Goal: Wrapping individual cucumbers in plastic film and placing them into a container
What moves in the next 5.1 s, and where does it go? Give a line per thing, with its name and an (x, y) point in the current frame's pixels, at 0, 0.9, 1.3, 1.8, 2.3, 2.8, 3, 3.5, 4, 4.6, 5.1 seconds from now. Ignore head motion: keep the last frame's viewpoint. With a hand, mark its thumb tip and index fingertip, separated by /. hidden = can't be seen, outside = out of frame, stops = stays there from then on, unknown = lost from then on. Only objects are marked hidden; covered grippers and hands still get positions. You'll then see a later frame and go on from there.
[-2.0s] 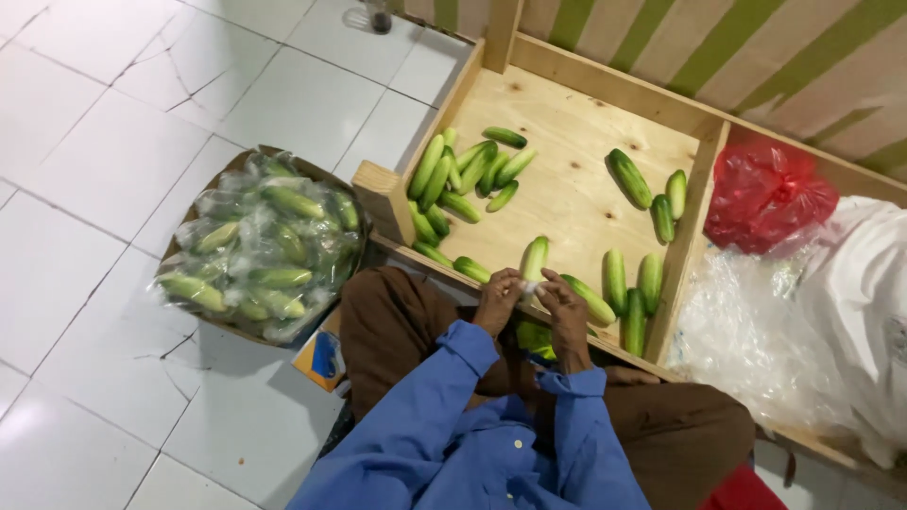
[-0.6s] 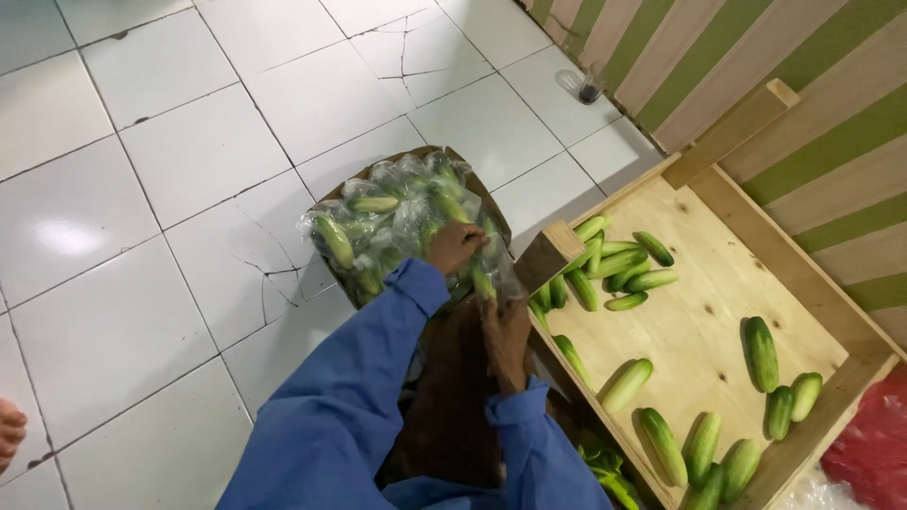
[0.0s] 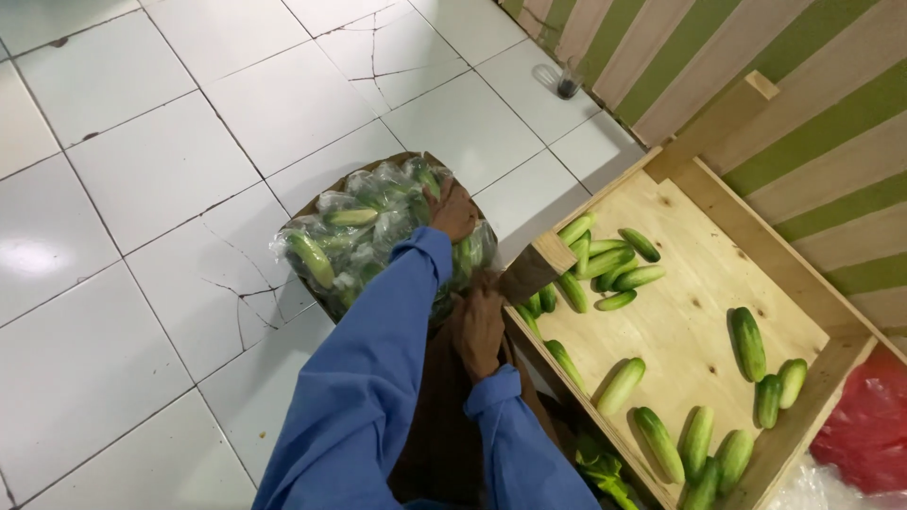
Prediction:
small pale green cucumber: hidden hidden hidden hidden hidden hidden (589, 382) (612, 385) (630, 408) (668, 473) (670, 492)
yellow-green cloth: (605, 475) (605, 475) (605, 475) (605, 475) (605, 475) (605, 475) (605, 475) (605, 475) (586, 455) outside outside
left hand: (475, 220)/(473, 221) (475, 221)/(465, 216) (489, 217)/(480, 203) (504, 296)/(509, 293) (578, 351)/(587, 348) (581, 371)/(578, 367) (585, 370)/(585, 366) (613, 387)/(616, 375) (628, 392)/(644, 400) (672, 467)/(673, 471) (657, 466)/(669, 462)
right hand: (447, 287)/(471, 289) (450, 290)/(470, 268) (458, 298)/(474, 292) (468, 335)/(480, 312) (571, 378)/(574, 369) (580, 375)/(579, 371) (590, 384)/(594, 374) (638, 413)/(647, 405) (594, 468)/(591, 461) outside/(650, 504) outside

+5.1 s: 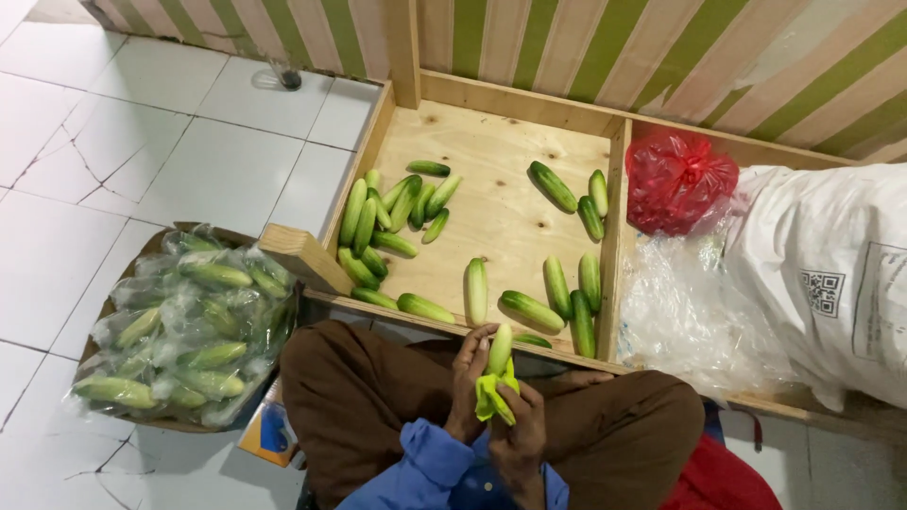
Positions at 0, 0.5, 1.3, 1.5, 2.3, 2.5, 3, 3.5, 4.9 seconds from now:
small pale green cucumber: (499, 353) (508, 361) (508, 372) (499, 349) (633, 305) (640, 310) (636, 313) (576, 283) (461, 274)
yellow-green cloth: (495, 397) (501, 404) (520, 390) (511, 401) (496, 403) stops
small clear plastic bag: hidden hidden hidden hidden hidden hidden (703, 304) (609, 274) (503, 290)
left hand: (485, 340)/(497, 330) (488, 350)/(503, 348) (517, 372)/(513, 344) (493, 335)/(513, 338) (649, 309)/(638, 305) (657, 317)/(645, 314) (653, 319)/(641, 315) (587, 259)/(585, 250) (489, 271)/(481, 273)
right hand: (497, 407)/(502, 386) (499, 420)/(505, 396) (506, 374)/(503, 389) (512, 378)/(513, 398) (671, 324)/(695, 311) (679, 320)/(708, 307) (696, 318)/(705, 310) (647, 318)/(651, 302) (519, 262)/(519, 262)

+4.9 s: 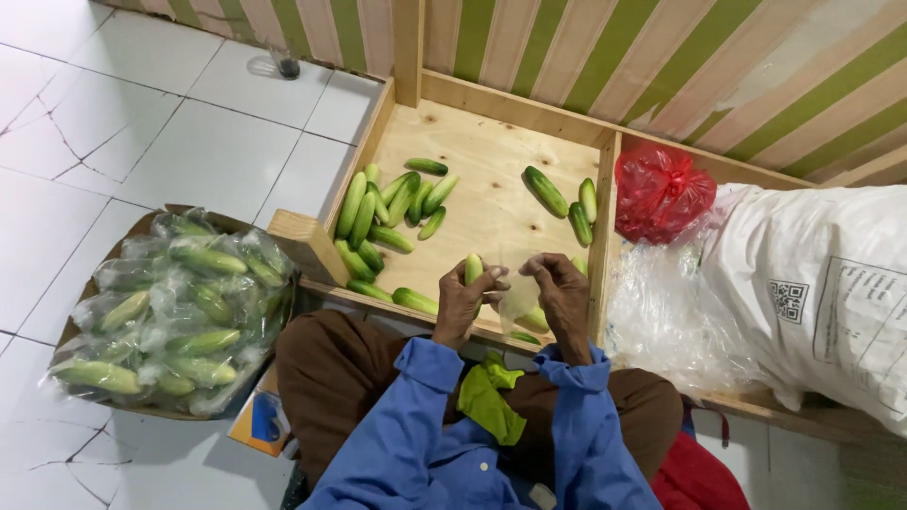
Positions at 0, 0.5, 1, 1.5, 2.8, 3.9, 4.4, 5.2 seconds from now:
small pale green cucumber: (473, 272) (474, 280) (524, 304) (534, 293) (510, 315) (502, 321) (504, 354) (509, 336)
small clear plastic bag: (514, 289) (506, 263) (488, 263) (495, 294) (504, 310) (505, 316) stops
left hand: (502, 269)/(492, 271) (494, 271)/(495, 267) (486, 265)/(474, 264) (494, 290)/(491, 287) (498, 298)/(502, 298) (502, 306)/(499, 304) (486, 308)/(491, 308) (493, 306)/(501, 299)
right hand: (531, 262)/(531, 262) (483, 310)/(489, 293) (524, 310)/(525, 298) (510, 293)/(525, 282) (516, 323)/(521, 312) (521, 321)/(528, 317) (542, 314)/(541, 315) (537, 307)/(539, 302)

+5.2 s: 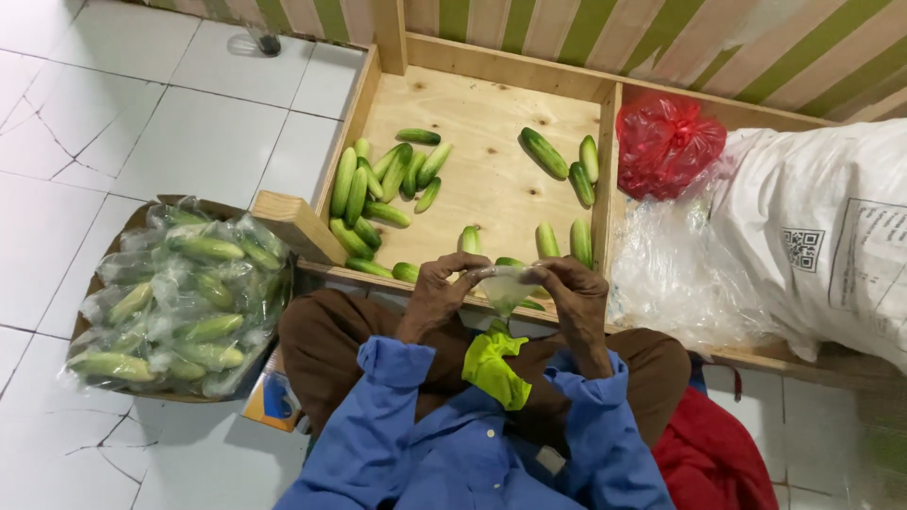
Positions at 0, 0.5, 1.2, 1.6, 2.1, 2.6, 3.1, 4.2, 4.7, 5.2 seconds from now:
small pale green cucumber: (503, 302) (500, 291) (494, 294) (486, 307) (488, 314) (492, 316) (483, 320) (484, 313) (505, 272) (487, 310)
small clear plastic bag: (503, 286) (501, 281) (497, 284) (489, 299) (495, 296) (499, 300) (489, 311) (494, 298) (490, 263) (486, 303)
left hand: (486, 272)/(493, 265) (482, 264)/(490, 260) (503, 257)/(493, 263) (510, 272)/(497, 267) (494, 280)/(500, 276) (517, 279)/(510, 276) (517, 296)/(513, 295) (512, 279)/(507, 281) (461, 258)/(483, 269) (481, 299)/(498, 302)
right hand: (530, 270)/(532, 265) (528, 266)/(528, 262) (508, 280)/(510, 273) (504, 288)/(510, 268) (516, 277)/(527, 272) (505, 283)/(512, 273) (508, 301)/(512, 295) (502, 280)/(511, 267) (500, 248)/(501, 242) (501, 332)/(500, 326)

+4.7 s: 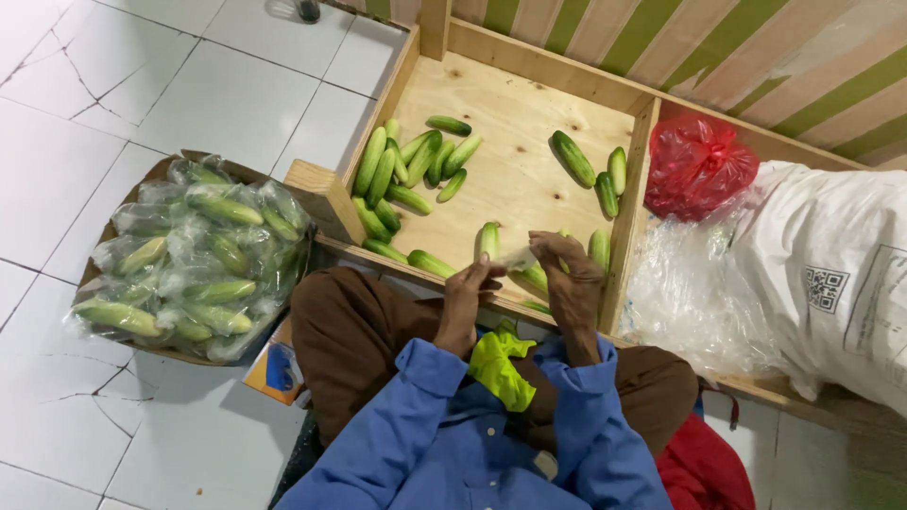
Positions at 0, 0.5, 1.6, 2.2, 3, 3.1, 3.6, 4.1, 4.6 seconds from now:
small pale green cucumber: (530, 273) (503, 308) (511, 275) (504, 300) (498, 295) (499, 297) (502, 298) (482, 294) (459, 296)
small clear plastic bag: (516, 262) (503, 301) (515, 264) (509, 288) (501, 288) (501, 290) (503, 286) (482, 285) (461, 287)
left hand: (486, 253)/(506, 267) (497, 297)/(514, 302) (516, 301)/(509, 297) (494, 282)/(507, 278) (502, 271)/(499, 269) (504, 272)/(503, 267) (502, 288)/(501, 268) (471, 270)/(476, 268) (458, 271)/(460, 286)
right hand: (529, 248)/(532, 243) (515, 333)/(515, 327) (517, 310)/(510, 304) (510, 286)/(510, 284) (506, 284)/(505, 280) (506, 281)/(506, 281) (507, 273)/(501, 283) (487, 285)/(492, 268) (466, 283)/(468, 277)

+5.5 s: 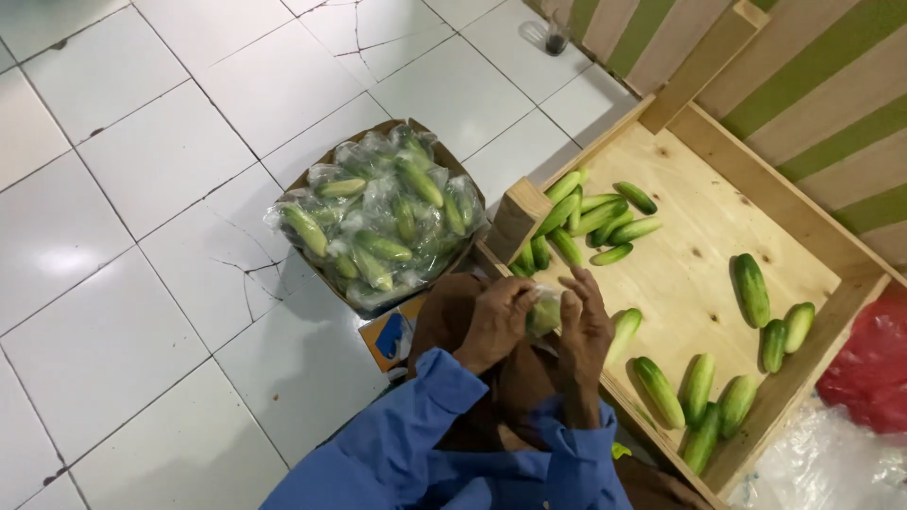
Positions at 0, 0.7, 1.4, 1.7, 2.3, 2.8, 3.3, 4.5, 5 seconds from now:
small pale green cucumber: (543, 315) (449, 230) stops
small clear plastic bag: (543, 309) (449, 227) stops
left hand: (535, 285)/(537, 286) (429, 192)/(428, 195) (441, 192)/(422, 188) (440, 190)/(429, 185) (433, 197)/(431, 198) (497, 251)/(499, 247) (559, 284)/(566, 282) (554, 238)/(558, 202) (573, 301)/(577, 262)
right hand: (562, 292)/(563, 289) (450, 250)/(478, 227) (444, 249)/(458, 227) (448, 245)/(455, 226) (452, 247)/(463, 236) (473, 279)/(480, 263) (557, 308)/(562, 295) (577, 256)/(574, 257) (582, 274)/(580, 282)

